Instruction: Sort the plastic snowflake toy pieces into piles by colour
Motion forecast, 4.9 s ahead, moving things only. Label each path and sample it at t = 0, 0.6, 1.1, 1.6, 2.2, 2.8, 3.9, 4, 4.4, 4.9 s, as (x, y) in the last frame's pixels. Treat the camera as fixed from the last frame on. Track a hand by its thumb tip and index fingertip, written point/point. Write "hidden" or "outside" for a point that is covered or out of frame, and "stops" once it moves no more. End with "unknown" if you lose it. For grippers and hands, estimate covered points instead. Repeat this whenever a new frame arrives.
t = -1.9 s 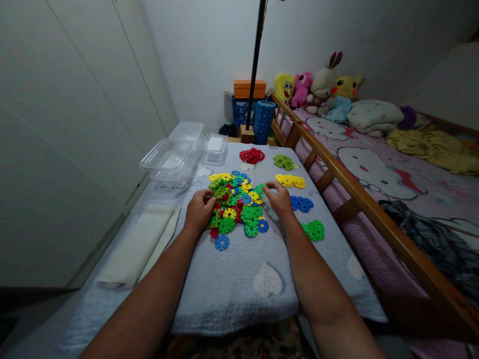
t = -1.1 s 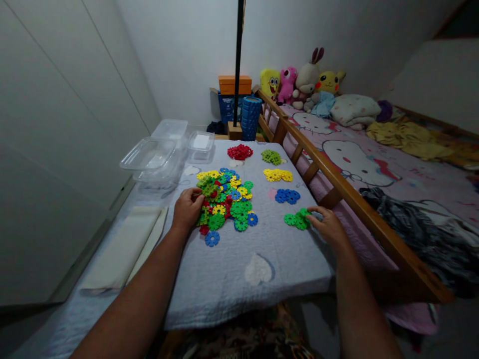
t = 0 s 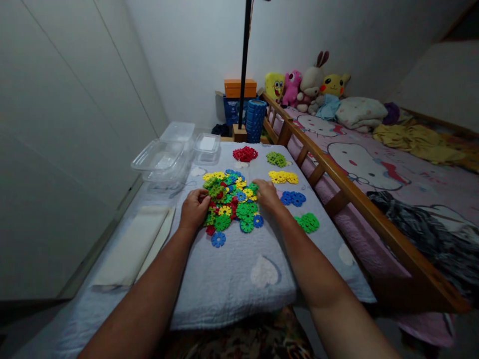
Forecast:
green snowflake piece: (253, 186) (255, 189) (257, 190) (262, 192) (300, 220) hidden hidden hidden hidden hidden
blue snowflake piece: (257, 221) (257, 221) (257, 221) (257, 221) (257, 221) (257, 221) (283, 195) (288, 195) (294, 197) hidden
left hand: (209, 197)/(209, 195) (210, 198)/(210, 196) (211, 198)/(212, 196) (211, 197)/(210, 195) (210, 198)/(209, 196) (222, 221)/(215, 194) (224, 228)/(219, 194) (224, 226)/(220, 194) (224, 220)/(219, 193) (221, 209)/(215, 192)
right hand: (257, 193)/(250, 185) (258, 192)/(252, 189) (261, 189)/(255, 185) (266, 190)/(261, 189) (300, 219)/(296, 219) (268, 215)/(264, 213) (287, 194)/(286, 194) (293, 193)/(291, 193) (297, 195)/(295, 194) (249, 212)/(246, 206)

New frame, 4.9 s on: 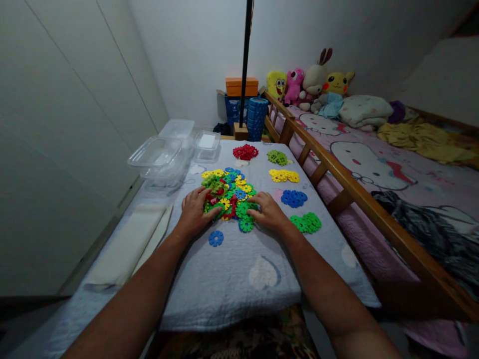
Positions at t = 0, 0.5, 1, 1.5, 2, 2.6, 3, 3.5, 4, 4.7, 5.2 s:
green snowflake piece: (251, 207) (251, 207) (254, 202) (295, 211) (304, 219) hidden hidden hidden hidden hidden hidden
green snowflake piece: hidden hidden hidden hidden hidden hidden hidden (252, 203) (254, 202) (253, 202) (262, 195)
left hand: (219, 207)/(214, 190) (226, 220)/(221, 195) (223, 238)/(222, 198) (223, 232)/(222, 197) (224, 228)/(223, 197) (223, 216)/(220, 195) (222, 215)/(219, 196) (220, 211)/(216, 196) stops
right hand: (248, 211)/(246, 204) (245, 213)/(246, 209) (260, 199)/(256, 202) (299, 206)/(295, 210) (306, 216)/(303, 219) (252, 199)/(249, 190) (252, 199)/(250, 195) (254, 202)/(250, 200) (251, 205)/(249, 200) (256, 197)/(253, 200) (264, 196)/(262, 193)

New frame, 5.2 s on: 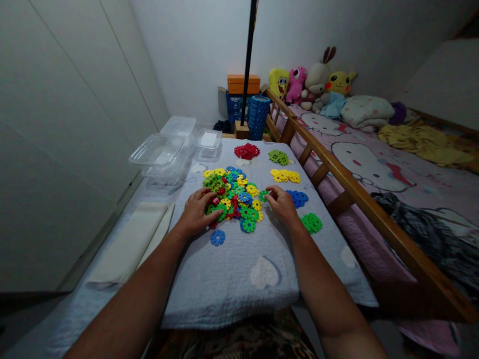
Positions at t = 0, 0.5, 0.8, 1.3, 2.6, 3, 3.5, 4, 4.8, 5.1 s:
green snowflake piece: (263, 195) (294, 215) (294, 220) hidden hidden hidden hidden hidden hidden hidden
yellow snowflake piece: (257, 204) (257, 204) (257, 204) (257, 204) (260, 205) (261, 201) (294, 177) (294, 178) (291, 177) hidden
left hand: (220, 211)/(218, 196) (220, 211)/(217, 196) (220, 210)/(217, 196) (219, 210)/(217, 196) (216, 205)/(213, 194) stops
right hand: (266, 196)/(263, 193) (298, 214)/(293, 213) (296, 221)/(292, 221) (275, 211)/(270, 208) (264, 203)/(259, 203) (267, 200)/(265, 201) (297, 181)/(298, 180) (296, 182)/(293, 181) (293, 184)/(287, 182) (281, 182)/(275, 178)

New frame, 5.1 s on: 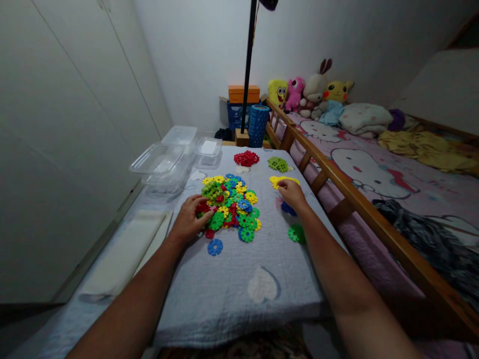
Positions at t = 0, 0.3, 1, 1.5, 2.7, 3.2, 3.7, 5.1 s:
yellow snowflake piece: (252, 197) (252, 197) (252, 196) (287, 180) hidden hidden hidden hidden
green snowflake piece: hidden hidden hidden (250, 194) (250, 194) (251, 195) (261, 195) (302, 230)
right hand: (280, 189)/(274, 185) (254, 199)/(251, 194) (255, 195)/(253, 196) (292, 181)/(289, 180) (260, 194)/(256, 193) (252, 201)/(248, 195) (265, 193)/(260, 195) (302, 221)/(298, 220)

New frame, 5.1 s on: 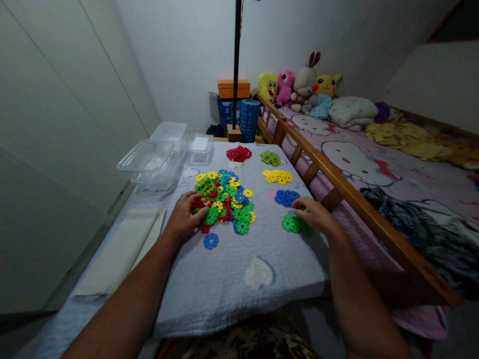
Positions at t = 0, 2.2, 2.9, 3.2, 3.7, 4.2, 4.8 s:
blue snowflake piece: (241, 198) (241, 198) (241, 198) (241, 197) (252, 191) (288, 193) hidden

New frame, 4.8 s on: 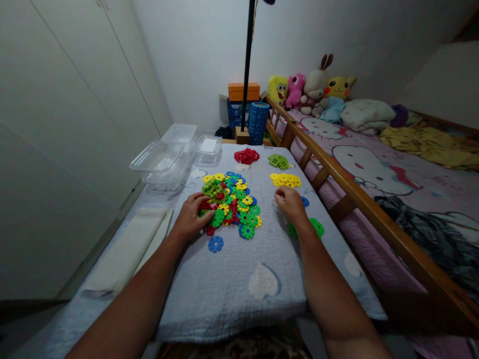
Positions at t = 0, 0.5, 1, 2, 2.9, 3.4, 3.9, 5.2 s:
yellow snowflake piece: (247, 200) (247, 200) (247, 201) (280, 178) hidden hidden hidden hidden
blue snowflake piece: hidden hidden hidden (255, 205) (255, 205) (256, 203) (257, 206) (286, 204)
right hand: (277, 196)/(274, 196) (250, 208)/(244, 199) (249, 204)/(246, 202) (283, 178)/(281, 176) (270, 187)/(265, 185) (255, 206)/(252, 203) (256, 207)/(255, 206) (287, 199)/(283, 201)

